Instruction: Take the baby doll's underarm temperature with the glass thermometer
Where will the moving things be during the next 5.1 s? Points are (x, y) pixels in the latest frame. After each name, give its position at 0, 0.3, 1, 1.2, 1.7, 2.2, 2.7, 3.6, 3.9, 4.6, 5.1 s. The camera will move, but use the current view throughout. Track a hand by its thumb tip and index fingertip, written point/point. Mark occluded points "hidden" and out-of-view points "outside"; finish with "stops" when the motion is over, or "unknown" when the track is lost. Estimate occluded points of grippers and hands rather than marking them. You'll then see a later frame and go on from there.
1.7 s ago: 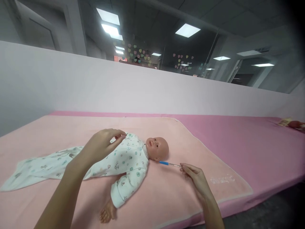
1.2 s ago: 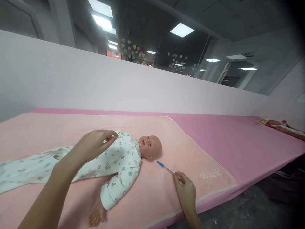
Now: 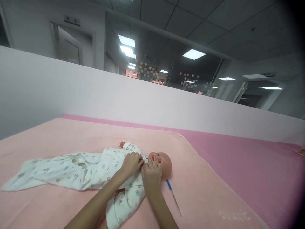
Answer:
white patterned baby onesie: (105, 172) (109, 169) (110, 168) (110, 167) (111, 169) (109, 170) (107, 173) (108, 171) (109, 172) (107, 173) (104, 174)
left hand: (143, 159)/(141, 165) (143, 160)/(142, 164) (143, 157)/(143, 161) (145, 157)/(145, 161) (142, 159)/(142, 160) (129, 159)/(132, 161) (128, 160)/(129, 164) (133, 159)/(130, 164) (133, 159)/(130, 165) (123, 164)/(126, 160) (114, 163)/(118, 160)
right hand: (146, 165)/(143, 167) (145, 163)/(145, 165) (146, 163)/(144, 164) (147, 163)/(144, 163) (145, 163)/(144, 165) (134, 168)/(132, 169) (132, 163)/(132, 165) (134, 164)/(132, 168) (134, 164)/(133, 165) (134, 165)/(132, 166) (117, 167)/(116, 167)

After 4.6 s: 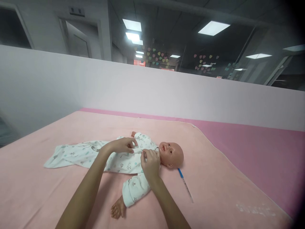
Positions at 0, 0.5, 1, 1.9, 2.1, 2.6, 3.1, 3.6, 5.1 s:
left hand: (134, 151)/(137, 147) (126, 149)/(130, 147) (129, 148)/(132, 145) (130, 148)/(130, 149) (130, 148)/(131, 149) (128, 152)/(132, 150) (124, 154)/(128, 150) (111, 165)/(114, 165) (125, 152)/(128, 148)
right hand: (145, 152)/(143, 153) (129, 153)/(128, 153) (132, 152)/(130, 154) (132, 151)/(132, 148) (133, 150)/(132, 149) (132, 152)/(131, 154) (153, 153)/(149, 145) (159, 167)/(156, 168) unknown

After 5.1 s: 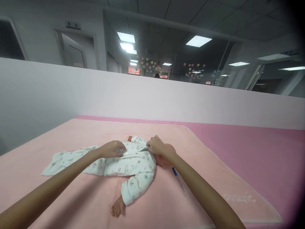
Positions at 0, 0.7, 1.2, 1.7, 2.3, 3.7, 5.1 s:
glass thermometer with blue end: (180, 181) (180, 181) (180, 181) (194, 172) (147, 145) hidden hidden
white patterned baby onesie: (116, 163) (116, 161) (115, 158) stops
left hand: (123, 155)/(126, 151) (137, 136)/(133, 140) (137, 130)/(136, 133) (135, 133)/(135, 136) (139, 131)/(137, 132) (138, 131)/(136, 133) (138, 132)/(138, 135)

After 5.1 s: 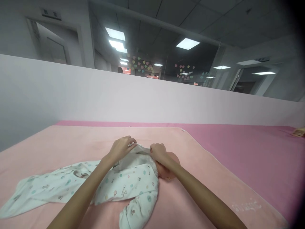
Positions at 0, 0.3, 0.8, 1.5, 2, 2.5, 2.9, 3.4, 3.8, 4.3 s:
left hand: (137, 143)/(136, 145) (136, 141)/(136, 143) (136, 142)/(137, 144) (134, 150)/(134, 152) (135, 149)/(134, 151) (132, 158)/(132, 158) (126, 176)/(131, 172) (149, 150)/(145, 151) (145, 150)/(140, 151) (141, 151)/(138, 151)
right hand: (153, 152)/(153, 154) (146, 156)/(146, 160) (145, 154)/(143, 157) (151, 150)/(149, 148) (153, 153)/(152, 156) (153, 154)/(152, 156) (154, 170)/(154, 172) (146, 177)/(148, 172) (147, 177)/(148, 173) (151, 173)/(148, 171)

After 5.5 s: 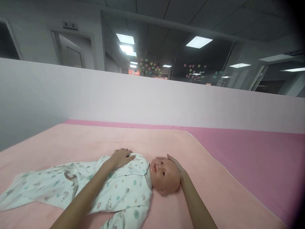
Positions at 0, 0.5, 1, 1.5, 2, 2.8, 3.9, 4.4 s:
right hand: (167, 155)/(158, 157) (167, 155)/(157, 159) (167, 154)/(155, 162) (166, 154)/(155, 161) (169, 152)/(160, 150) (167, 154)/(158, 154) (167, 155)/(158, 154) (169, 151)/(160, 151)

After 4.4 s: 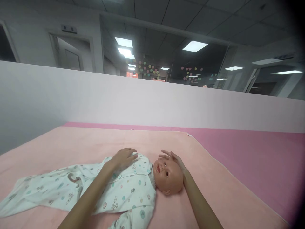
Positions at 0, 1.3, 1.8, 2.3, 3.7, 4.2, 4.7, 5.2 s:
glass thermometer with blue end: hidden hidden hidden hidden (141, 158) (146, 156) (140, 151) (148, 149)
white patterned baby onesie: (106, 185) (104, 188) (103, 188) (102, 188) (104, 191) (106, 188) (103, 195) (103, 195)
left hand: (138, 155)/(138, 152) (133, 154)/(137, 155) (130, 151)/(139, 152) (131, 151)/(139, 154) (113, 186)/(118, 180) (107, 176)/(113, 180) (133, 169)/(137, 149) (137, 151)/(139, 145)
right hand: (171, 151)/(163, 151) (148, 163)/(143, 164) (146, 162)/(144, 166) unknown

